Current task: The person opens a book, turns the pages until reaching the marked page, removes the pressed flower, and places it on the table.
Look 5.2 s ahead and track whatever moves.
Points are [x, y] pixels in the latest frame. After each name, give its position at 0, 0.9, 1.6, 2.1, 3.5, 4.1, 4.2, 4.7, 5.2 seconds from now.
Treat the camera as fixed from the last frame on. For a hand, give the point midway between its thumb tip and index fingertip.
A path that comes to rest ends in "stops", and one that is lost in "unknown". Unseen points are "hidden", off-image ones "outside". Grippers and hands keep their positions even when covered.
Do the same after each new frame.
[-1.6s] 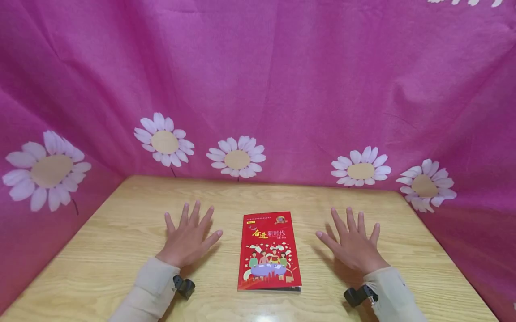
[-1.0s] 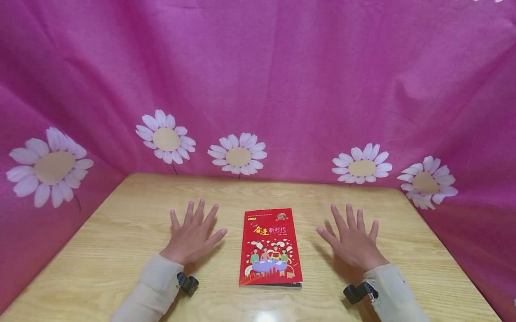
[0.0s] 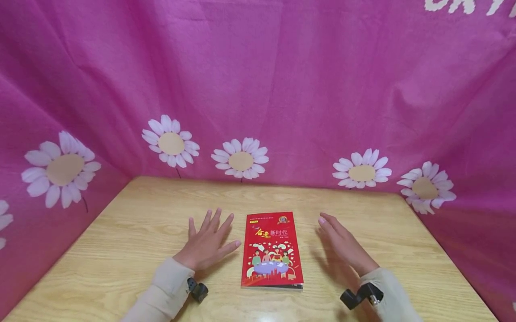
red paperback book: [272, 249] [272, 249] [272, 249] [271, 248] [256, 251] [247, 249] stops
right hand: [322, 213] [319, 214] [317, 218] [314, 218] [273, 210] [266, 208] [270, 207] [292, 208] [296, 211]

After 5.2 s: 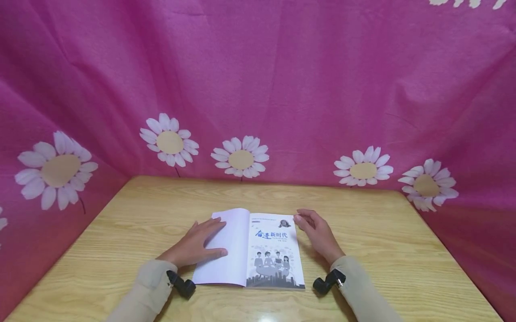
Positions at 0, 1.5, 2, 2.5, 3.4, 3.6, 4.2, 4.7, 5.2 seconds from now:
right hand: [298, 210] [289, 223] [298, 216] [296, 214] [276, 225] [269, 230] [253, 243] [246, 250] [245, 255]

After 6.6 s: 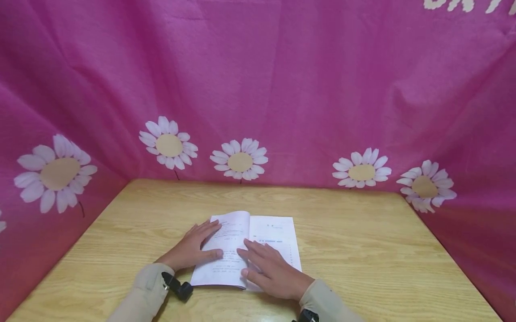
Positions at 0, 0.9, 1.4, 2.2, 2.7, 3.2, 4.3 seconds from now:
right hand: [245, 256] [282, 224] [287, 224] [286, 227] [285, 227] [287, 223] [288, 222]

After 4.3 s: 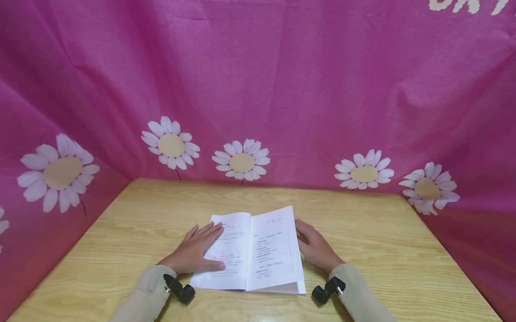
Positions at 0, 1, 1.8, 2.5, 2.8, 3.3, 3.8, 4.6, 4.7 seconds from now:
right hand: [289, 223] [259, 246] [248, 262] unknown

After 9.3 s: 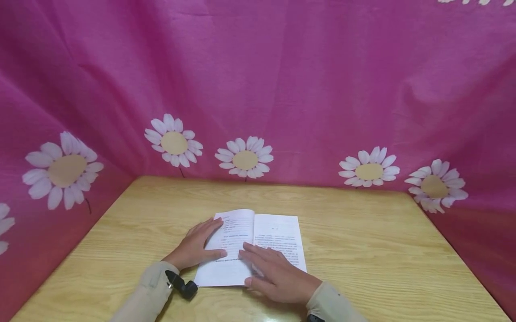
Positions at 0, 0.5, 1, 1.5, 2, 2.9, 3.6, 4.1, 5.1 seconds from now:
right hand: [248, 261] [280, 225] [295, 219] [293, 222] [293, 224] [298, 219] [300, 216] [295, 218] [271, 233]

